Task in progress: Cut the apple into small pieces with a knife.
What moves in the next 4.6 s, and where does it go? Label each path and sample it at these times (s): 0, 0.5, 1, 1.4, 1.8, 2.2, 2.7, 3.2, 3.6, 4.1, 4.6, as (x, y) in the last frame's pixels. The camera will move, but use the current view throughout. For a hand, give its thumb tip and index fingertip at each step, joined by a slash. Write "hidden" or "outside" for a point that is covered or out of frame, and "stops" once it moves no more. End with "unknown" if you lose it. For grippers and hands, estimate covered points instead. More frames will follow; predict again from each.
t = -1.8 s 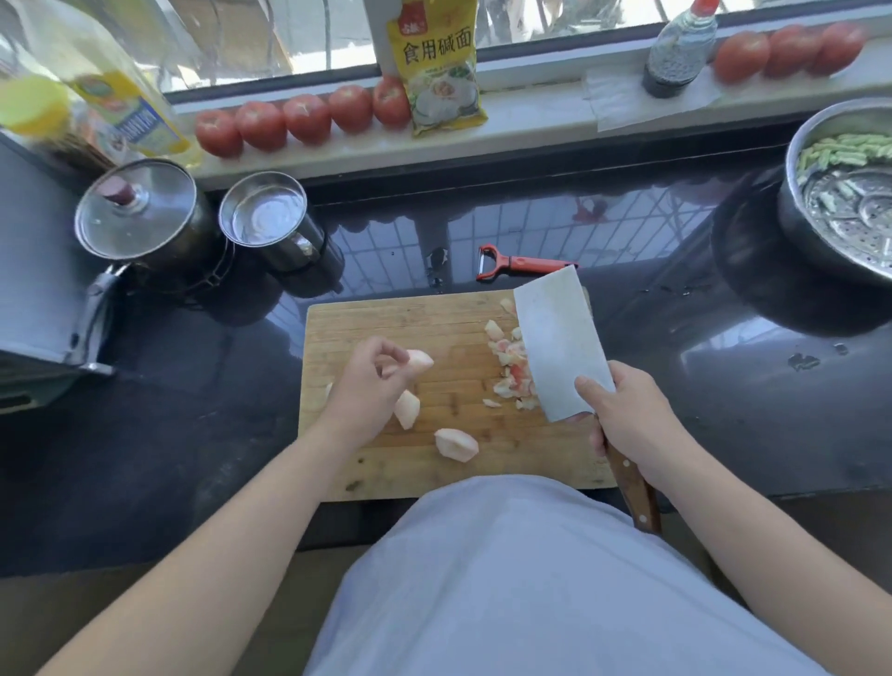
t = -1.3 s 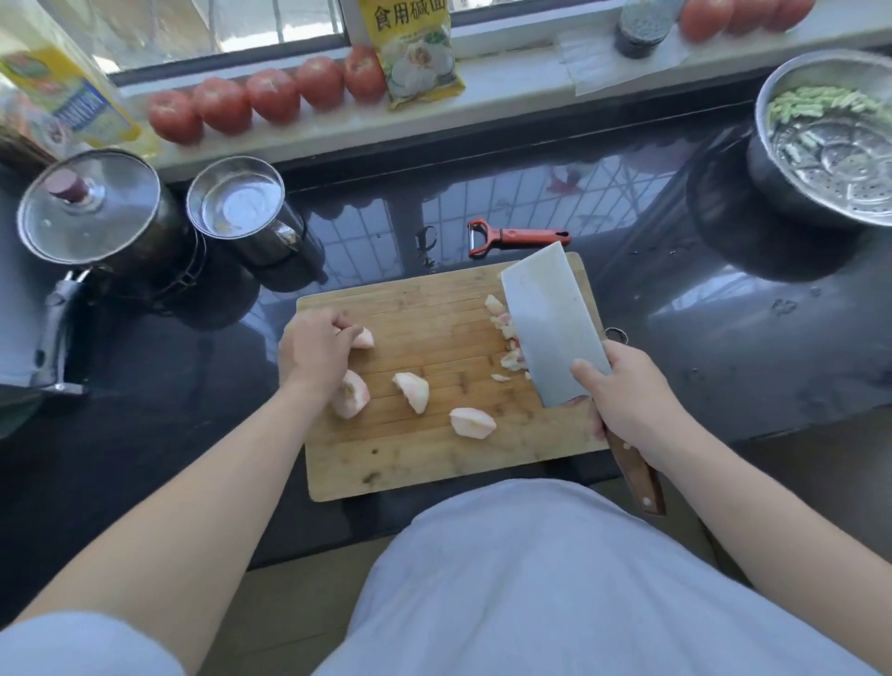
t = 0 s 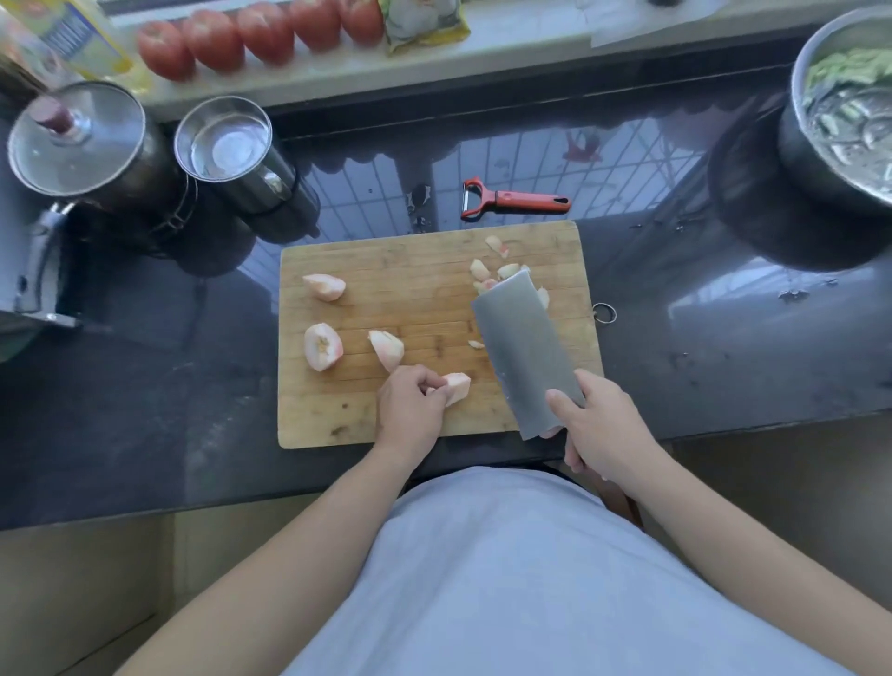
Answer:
cleaver with wooden handle: (528, 357) (493, 352) (494, 354) (488, 354) (484, 355) (479, 350) (478, 350) (509, 329) (520, 330) (541, 325) (583, 323)
left hand: (441, 387)/(446, 389) (444, 395)/(448, 395) (445, 396)/(446, 398) (445, 399)/(447, 400) (445, 395)/(447, 395) (440, 397)/(440, 398) (440, 397)/(441, 395) (451, 398)/(452, 390) (447, 396)/(442, 402) (422, 397)/(437, 397) (503, 299)/(493, 305)
right hand: (558, 392)/(557, 404) (520, 385)/(520, 400) (518, 385)/(514, 392) (510, 385)/(505, 389) (505, 385)/(497, 385) (498, 377)/(488, 369) (495, 377)/(486, 373) (530, 364)/(524, 367) (544, 363)/(534, 362) (560, 359)/(550, 360) (597, 359)/(584, 361)

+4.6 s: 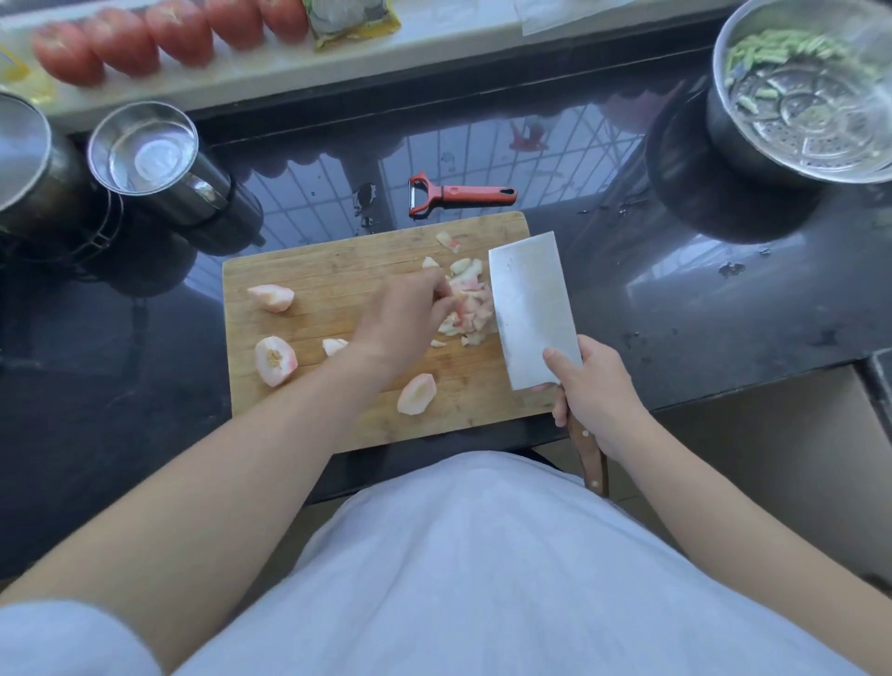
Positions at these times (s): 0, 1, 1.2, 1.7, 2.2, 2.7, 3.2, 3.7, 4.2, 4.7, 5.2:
cleaver with wooden handle: (535, 314) (485, 347) (461, 357) (460, 365) (455, 365) (449, 362) (447, 367) (440, 364) (447, 354) (489, 336) (502, 330)
peeled apple wedge: (417, 394) (427, 401) (424, 404) (421, 407) (419, 407) (417, 409) (418, 409) (413, 410) (420, 405) (432, 400) (435, 400)
left hand: (454, 297)/(445, 304) (415, 391)/(416, 388) (416, 405)/(412, 388) (422, 411)/(414, 402) (418, 411)/(412, 407) (421, 414)/(411, 412) (420, 416)/(413, 412) (416, 419)/(411, 412) (420, 413)/(410, 410) (413, 403)/(411, 415) (416, 402)/(416, 412)
right hand: (551, 348)/(539, 351) (518, 386)/(519, 397) (492, 388)/(492, 398) (487, 396)/(482, 402) (481, 396)/(474, 397) (472, 392)/(465, 394) (472, 393)/(461, 389) (466, 390)/(456, 388) (474, 383)/(466, 383) (512, 365)/(501, 363) (523, 359)/(511, 353)

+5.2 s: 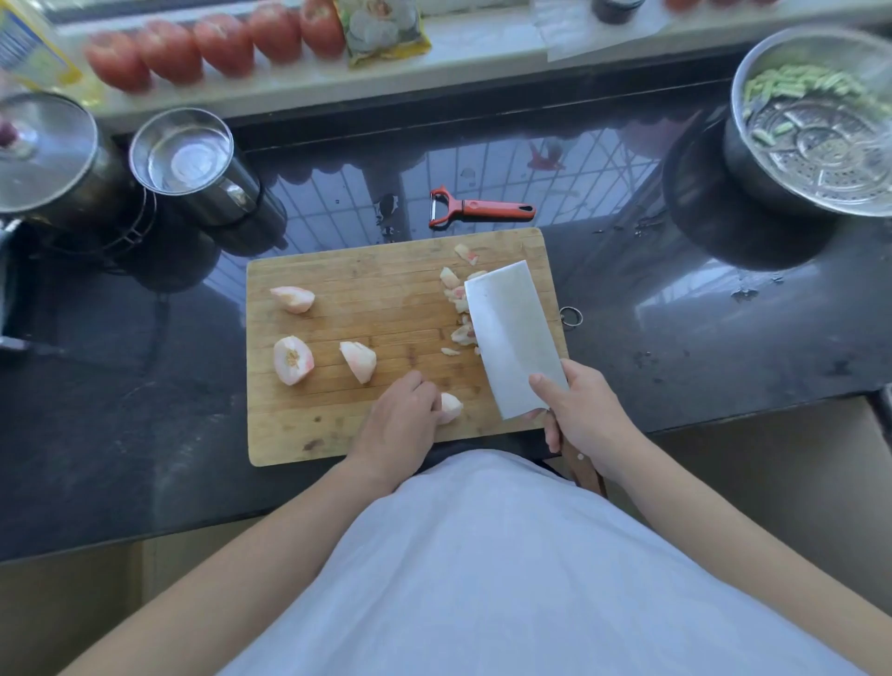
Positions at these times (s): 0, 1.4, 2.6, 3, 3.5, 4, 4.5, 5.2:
cleaver with wooden handle: (517, 342) (562, 342) (525, 315) (507, 310) (501, 329) (449, 349) (438, 345) (443, 363)
peeled apple wedge: (447, 407) (449, 411) (300, 298) (289, 316) (280, 317) stops
peeled apple quarter with core: (358, 361) (358, 361) (358, 361) (358, 361) (385, 368) (398, 390) stops
left hand: (428, 408)/(428, 418) (437, 398)/(442, 407) (285, 300)/(296, 277) (292, 307)/(283, 301) (377, 340)/(375, 347) (381, 386)/(378, 393) (383, 382)/(382, 379) (384, 386)/(384, 391)
right hand: (536, 371)/(525, 365) (582, 374)/(569, 372) (545, 349)/(530, 347) (530, 341)/(516, 340) (521, 358)/(510, 358) (475, 375)/(470, 382) (467, 371)/(461, 377) (474, 389)/(470, 398)

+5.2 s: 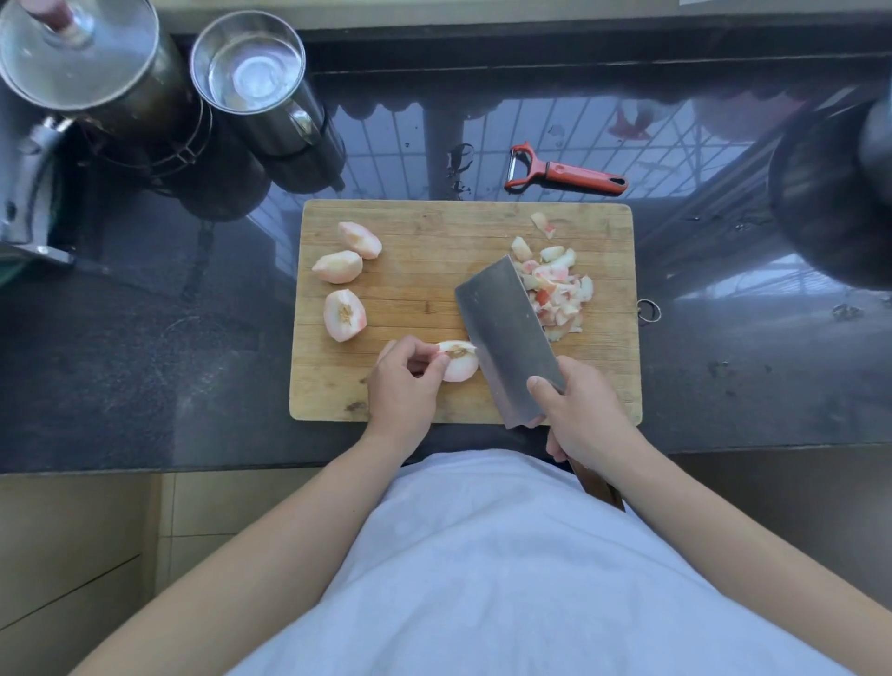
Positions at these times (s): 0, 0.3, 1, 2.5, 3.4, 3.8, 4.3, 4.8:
cleaver with wooden handle: (510, 343) (497, 329) (500, 331) (511, 344) (527, 336) (511, 341) (504, 340) (495, 344)
peeled apple quarter with core: (456, 361) (454, 360) (454, 361) (468, 380) (479, 378) (471, 380) (464, 380) (461, 377)
left hand: (440, 356)/(440, 362) (440, 356)/(438, 363) (442, 363)/(442, 366) (450, 383)/(449, 389) (479, 391)/(481, 372) (464, 394)/(461, 392) stops
right hand: (541, 376)/(535, 385) (526, 361)/(518, 367) (524, 362)/(516, 360) (523, 380)/(526, 398) (560, 383)/(569, 401) (541, 387)/(549, 405) (527, 382)/(534, 400) (523, 394)/(540, 415)

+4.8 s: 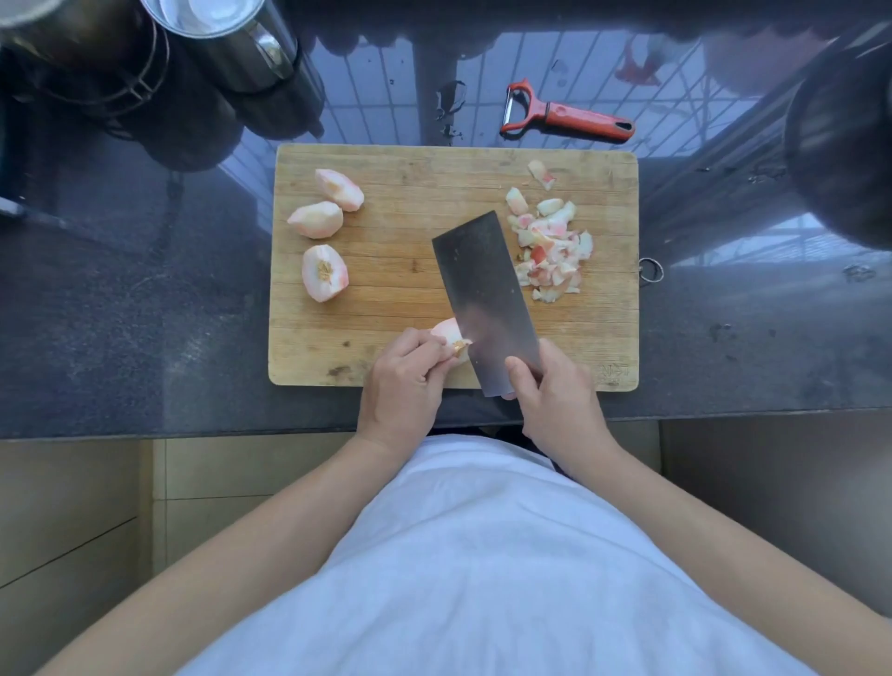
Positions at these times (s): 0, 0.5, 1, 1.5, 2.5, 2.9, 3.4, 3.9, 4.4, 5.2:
cleaver with wooden handle: (486, 305) (480, 309) (475, 306) (485, 308) (507, 306) (535, 357) (533, 364) (551, 352) (531, 278) (528, 282)
peeled apple quarter with core: (450, 340) (450, 340) (451, 332) (451, 329) (474, 331) (472, 328) (472, 335) (473, 330) (480, 334) (484, 334)
left hand: (446, 358)/(446, 358) (445, 353)/(442, 359) (447, 340)/(447, 349) (445, 348)/(442, 352) (451, 310)/(454, 325) (449, 306)/(461, 329) (454, 312)/(463, 335) (456, 313)/(460, 307) (461, 324)/(458, 323) (461, 333)/(467, 334)
right hand: (515, 358)/(533, 380) (515, 363)/(539, 386) (515, 364)/(537, 377) (529, 361)/(557, 383) (568, 361)/(590, 370) (644, 436)/(621, 396) (660, 454)/(638, 421) (647, 423)/(654, 421) (553, 323)/(556, 345) (556, 320)/(546, 333)

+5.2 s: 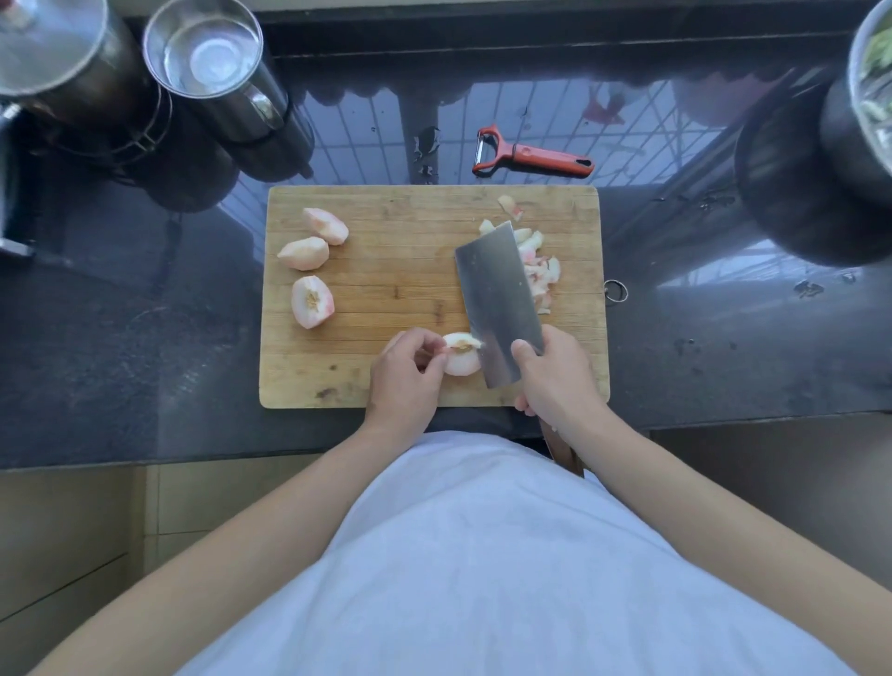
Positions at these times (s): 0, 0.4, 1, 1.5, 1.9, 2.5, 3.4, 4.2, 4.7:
cleaver with wooden handle: (499, 305) (502, 322) (501, 320) (514, 320) (512, 289) (483, 286) (475, 284) (456, 283) (446, 291)
left hand: (440, 354)/(445, 354) (441, 374)/(443, 366) (443, 366)/(444, 357) (462, 360)/(450, 341) (461, 360)/(457, 337) (455, 356)/(449, 374) (466, 354)/(459, 372) (459, 354)/(454, 373) (458, 358)/(454, 373)
right hand: (526, 339)/(518, 352) (526, 358)/(516, 360) (530, 366)/(522, 370) (540, 365)/(532, 373) (526, 341)/(521, 355) (502, 344)/(509, 365) (505, 339)/(515, 361) (488, 336)/(504, 353) (486, 347)/(500, 361)

